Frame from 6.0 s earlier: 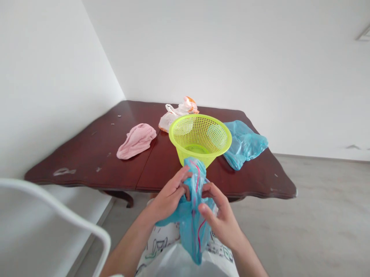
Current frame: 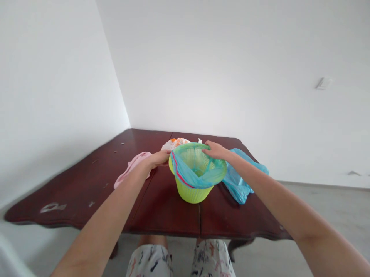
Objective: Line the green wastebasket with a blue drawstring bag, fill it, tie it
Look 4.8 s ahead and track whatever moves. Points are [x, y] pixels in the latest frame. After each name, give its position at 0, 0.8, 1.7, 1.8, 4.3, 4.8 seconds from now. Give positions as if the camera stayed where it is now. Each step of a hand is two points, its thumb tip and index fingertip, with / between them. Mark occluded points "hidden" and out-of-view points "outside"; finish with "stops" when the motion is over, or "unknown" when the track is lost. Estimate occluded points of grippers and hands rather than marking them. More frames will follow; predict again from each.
blue bag with red drawstring: [198, 167] [197, 165] [194, 174] [195, 174] [191, 180] [193, 181]
left hand: [182, 159]/[178, 159] [171, 184]/[173, 184] [173, 193]/[169, 197] [172, 192]/[165, 198] [175, 202]/[174, 186] [185, 196]/[175, 185]
right hand: [203, 150]/[204, 147] [204, 193]/[195, 188] [213, 189]/[205, 188] [213, 188]/[205, 188] unknown

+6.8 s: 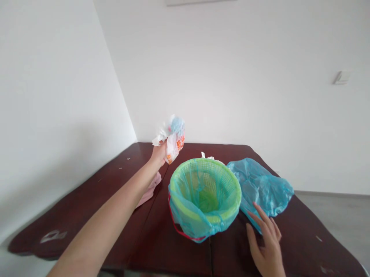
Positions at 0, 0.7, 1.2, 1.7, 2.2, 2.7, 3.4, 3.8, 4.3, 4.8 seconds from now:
blue bag with red drawstring: [204, 199] [204, 199] [204, 199] [204, 199] [212, 210] [208, 205] [212, 197] [218, 195] [218, 188] [228, 188]
white and orange plastic bag: [172, 140] [202, 178] [201, 186] [206, 197] [211, 195] stops
right hand: [248, 226]/[248, 212] [203, 190]/[205, 151] [205, 188]/[198, 167] unknown

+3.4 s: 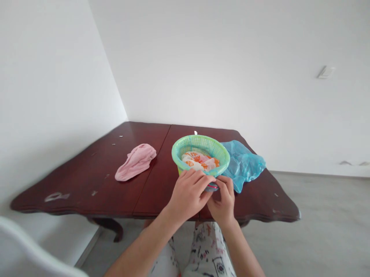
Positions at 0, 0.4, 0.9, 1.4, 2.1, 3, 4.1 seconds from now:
blue bag with red drawstring: [202, 165] [208, 165] [209, 161] [218, 162] [214, 170] [211, 147] [211, 188]
white and orange plastic bag: [200, 162] [200, 162] [200, 162] [200, 162] [200, 162] [210, 166] hidden
left hand: [209, 185]/[212, 182] [190, 164]/[184, 167] [198, 170]/[191, 162] [216, 176]/[214, 170] [197, 159]/[194, 163] [183, 109]/[182, 114] [170, 213]/[167, 202]
right hand: [211, 187]/[212, 181] [236, 169]/[236, 167] [235, 152]/[234, 155] [234, 146]/[235, 149] [235, 167]/[238, 171] [245, 124]/[238, 122] [249, 213]/[250, 214]

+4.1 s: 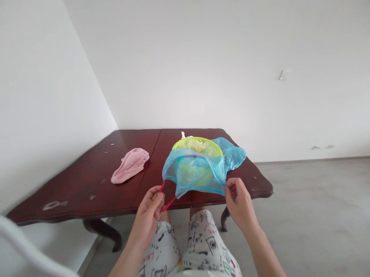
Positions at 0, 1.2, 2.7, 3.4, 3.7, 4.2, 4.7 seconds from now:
blue bag with red drawstring: [194, 172] [194, 163] [184, 153] [184, 155] [185, 157] [189, 158] [201, 152]
left hand: [164, 195]/[161, 190] [173, 144]/[178, 141] [190, 122]/[191, 118] [200, 157]/[198, 133] [188, 126]/[198, 135] [190, 121]/[204, 137] [205, 136]/[204, 133]
right hand: [225, 187]/[227, 188] [227, 151]/[225, 153] [189, 130]/[195, 137] [187, 150]/[185, 152] [186, 147]/[186, 147] [203, 140]/[206, 150] [215, 134]/[207, 130]

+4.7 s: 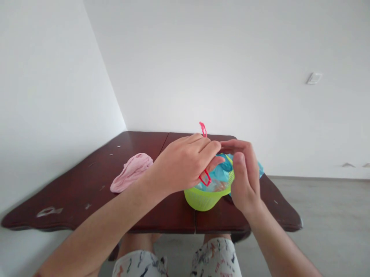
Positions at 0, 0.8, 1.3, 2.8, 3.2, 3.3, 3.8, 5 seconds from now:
blue bag with red drawstring: [215, 175] [209, 174] [206, 171] [212, 141] stops
pink cloth: [132, 172] [132, 172] [132, 172] [132, 172] [132, 172] [132, 172] [133, 173] [238, 218]
left hand: [224, 159]/[220, 151] [205, 165]/[213, 167] [196, 167]/[209, 168] [175, 180]/[177, 181] [176, 180]/[178, 182] [176, 180]/[178, 182] [155, 168]/[148, 159] [200, 244]/[200, 206]
right hand: [239, 156]/[226, 148] [225, 137]/[231, 152] [199, 173]/[196, 160] [224, 148]/[223, 136] [241, 186]/[241, 176] [243, 192]/[245, 183] [243, 193]/[248, 187] [222, 218]/[235, 192]

